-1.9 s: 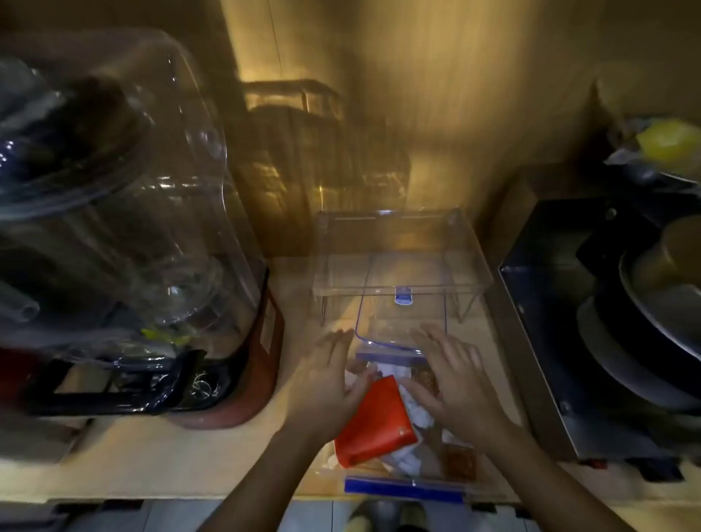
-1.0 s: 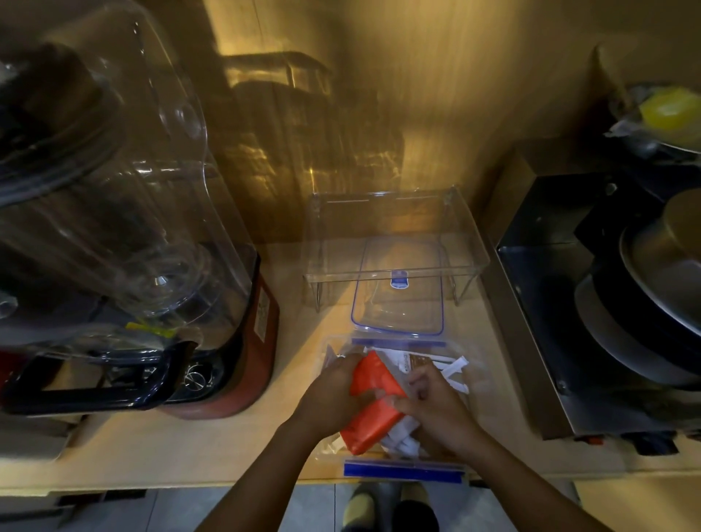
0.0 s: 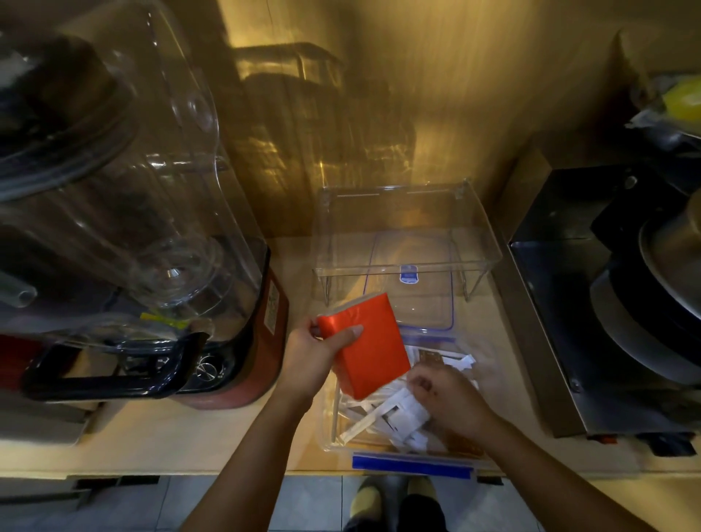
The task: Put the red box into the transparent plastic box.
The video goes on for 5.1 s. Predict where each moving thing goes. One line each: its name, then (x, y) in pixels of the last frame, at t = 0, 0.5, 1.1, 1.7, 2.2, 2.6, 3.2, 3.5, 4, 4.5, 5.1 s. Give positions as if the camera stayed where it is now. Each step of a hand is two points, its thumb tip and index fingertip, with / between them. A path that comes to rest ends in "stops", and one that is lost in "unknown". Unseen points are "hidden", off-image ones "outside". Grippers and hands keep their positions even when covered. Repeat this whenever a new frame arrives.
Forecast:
red box: (367, 344) (360, 323) (356, 313) (352, 317) (346, 328) (357, 350) (379, 387) (373, 400) (372, 372) (378, 375) (376, 379)
left hand: (360, 325)/(337, 318) (356, 304)/(323, 294) (354, 296)/(320, 285) (348, 303)/(315, 288) (344, 316)/(306, 300) (357, 352)/(334, 310) (372, 384)/(393, 337) (383, 386)/(406, 351) (374, 361)/(393, 320) (384, 361)/(395, 341) (391, 410)/(385, 336)
right hand: (411, 382)/(406, 390) (359, 408)/(331, 382) (362, 427)/(360, 361) (408, 443)/(390, 422) (352, 393)/(346, 368) (381, 399)/(384, 400) (405, 411)/(400, 392) (410, 398)/(400, 376) (410, 391)/(394, 368) (402, 371)/(388, 388) (412, 384)/(410, 367)

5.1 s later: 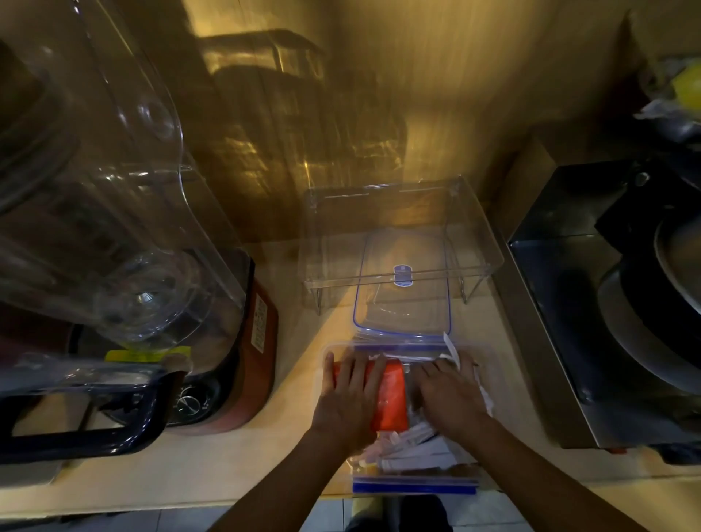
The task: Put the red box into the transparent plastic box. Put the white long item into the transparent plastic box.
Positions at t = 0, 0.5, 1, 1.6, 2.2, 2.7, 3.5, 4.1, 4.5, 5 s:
red box: (375, 395) (370, 384) stops
bunch of long white paper-wrapped sticks: hidden hidden hidden hidden hidden hidden (398, 392) (423, 377) (395, 369) (394, 379)
left hand: (391, 426)/(382, 348) (377, 409)/(379, 355) (372, 407)/(379, 359) (372, 411)/(378, 365) (378, 420)/(377, 377) (411, 408)/(400, 409) (392, 417)/(409, 421) (406, 402)/(417, 411) (372, 383)/(378, 399) (381, 399)/(381, 410)
right hand: (412, 396)/(410, 377) (418, 389)/(407, 373) (437, 399)/(434, 375) (427, 370)/(427, 359) (424, 351)/(438, 350) (412, 394)/(400, 380) (400, 442)/(384, 441) (413, 451)/(422, 461) (435, 412)/(437, 418) (434, 434)/(434, 437)

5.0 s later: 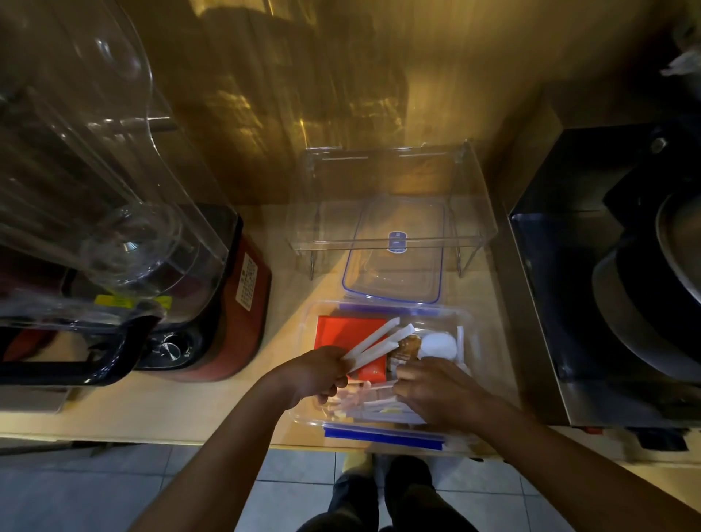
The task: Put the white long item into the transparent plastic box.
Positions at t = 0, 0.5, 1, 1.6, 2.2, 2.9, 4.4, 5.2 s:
bunch of long white paper-wrapped sticks: (373, 344) (368, 342) (369, 344) (387, 383) hidden hidden hidden hidden
left hand: (358, 362)/(358, 372) (353, 360)/(355, 368) (354, 353)/(353, 368) (362, 377)/(368, 370) (399, 399)/(402, 367) (403, 389)/(403, 373) (393, 384)/(396, 374) (358, 337)/(364, 339)
right hand: (409, 400)/(409, 403) (405, 393)/(406, 394) (413, 364)/(411, 368) (410, 345)/(412, 351) (435, 372)/(425, 346) (440, 383)/(417, 358) (414, 362)/(419, 345) (473, 358)/(471, 344)

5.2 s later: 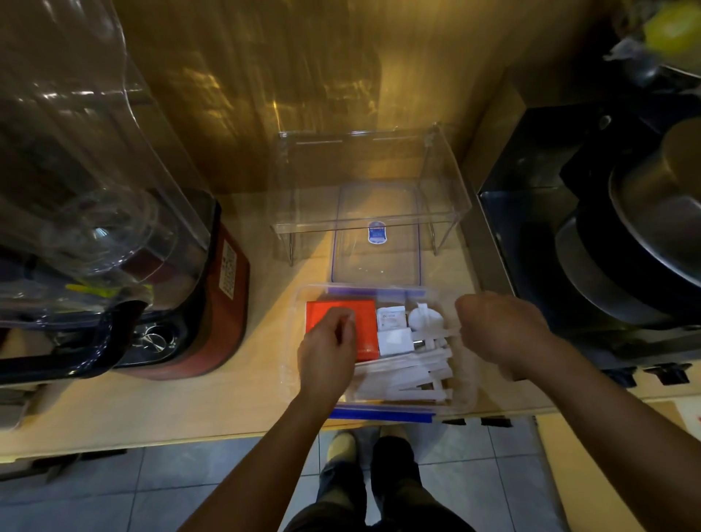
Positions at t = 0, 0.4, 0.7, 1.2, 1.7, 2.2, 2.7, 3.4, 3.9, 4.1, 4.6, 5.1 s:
long white paper-wrapped stick: (424, 321) (424, 321) (419, 317) (400, 325) (371, 339) (396, 358) hidden hidden hidden hidden hidden hidden
left hand: (348, 314)/(354, 316) (383, 379)/(391, 366) (362, 369)/(369, 363) (365, 368)/(364, 369) (358, 368)/(366, 362) (393, 396)/(392, 363) (381, 408)/(386, 365) (381, 408)/(390, 363) (381, 407)/(387, 361) (381, 408)/(383, 362) stops
right hand: (459, 323)/(455, 311) (405, 371)/(403, 367) (422, 331)/(416, 320) (416, 300)/(426, 299) (440, 343)/(432, 341) (436, 356)/(416, 333) (414, 367)/(403, 361) (418, 372)/(405, 370) (414, 371)/(409, 371) (409, 378)/(401, 381) (414, 386)/(408, 376) (412, 381)/(400, 380)

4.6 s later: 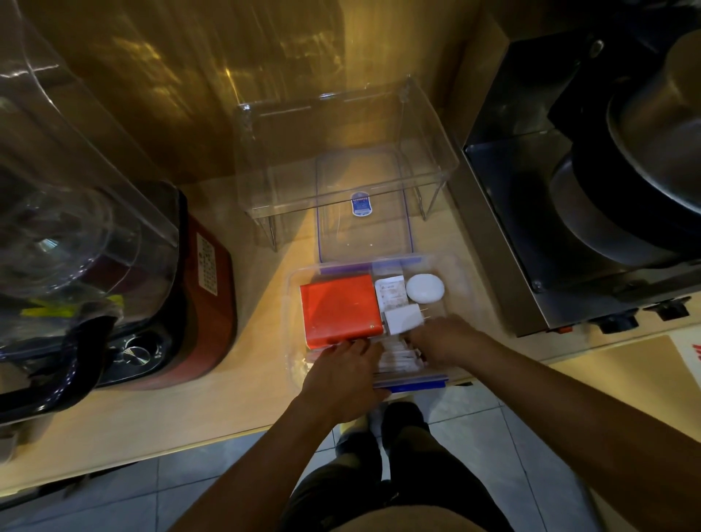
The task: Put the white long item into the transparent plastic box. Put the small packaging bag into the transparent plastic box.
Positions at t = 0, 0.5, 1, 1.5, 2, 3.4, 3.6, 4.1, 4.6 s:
small brown and white sachet: hidden hidden hidden hidden hidden hidden hidden (398, 321) (411, 308)
small white printed sachet: (391, 293) (391, 293) (391, 293) (391, 293) (391, 293) (393, 277) (373, 297) (370, 316) (354, 306)
left hand: (391, 384)/(387, 342) (392, 384)/(385, 343) (393, 385)/(384, 338) (384, 382)/(366, 331) (384, 384)/(378, 339) (361, 305)/(373, 315) (360, 273)/(390, 298) (380, 307)/(376, 299) (373, 292)/(381, 301)
right hand: (418, 357)/(411, 347) (416, 353)/(403, 353) (411, 340)/(399, 348) (416, 353)/(410, 360) (407, 335)/(404, 343) (389, 283)/(395, 282) (382, 309)/(380, 304) (384, 303)/(391, 314) (409, 292)/(413, 304)

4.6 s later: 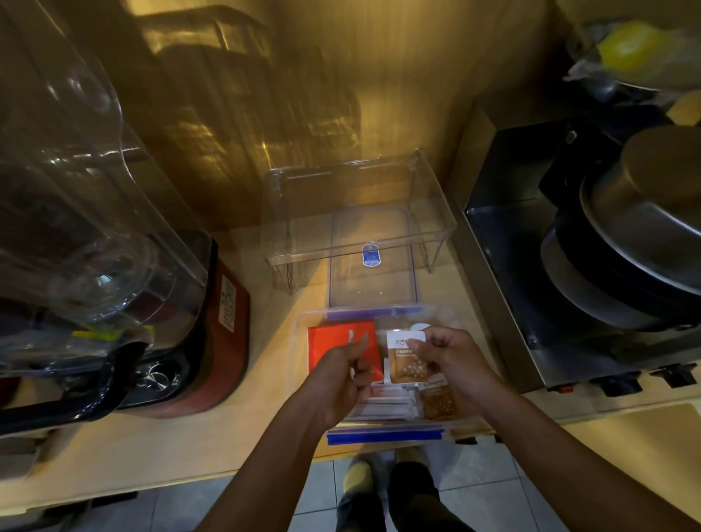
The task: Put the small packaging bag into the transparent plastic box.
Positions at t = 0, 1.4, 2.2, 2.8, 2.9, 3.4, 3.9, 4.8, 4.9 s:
small brown and white sachet: (407, 355) (374, 355) (431, 379) (433, 390) (435, 392) (434, 398) stops
left hand: (373, 338)/(378, 346) (359, 326)/(371, 337) (411, 359)/(417, 365) (416, 367)/(420, 364) (422, 368)/(424, 361) (398, 386)/(401, 370) (394, 380)/(396, 343) (385, 367)/(389, 338) (386, 366)/(390, 339)
right hand: (407, 339)/(410, 351) (374, 338)/(386, 339) (429, 344)/(425, 353) (434, 367)/(420, 350) (436, 367)/(425, 356) (430, 356)/(414, 342) (432, 367)/(426, 353) (407, 390)/(406, 393) (407, 388)/(405, 394)

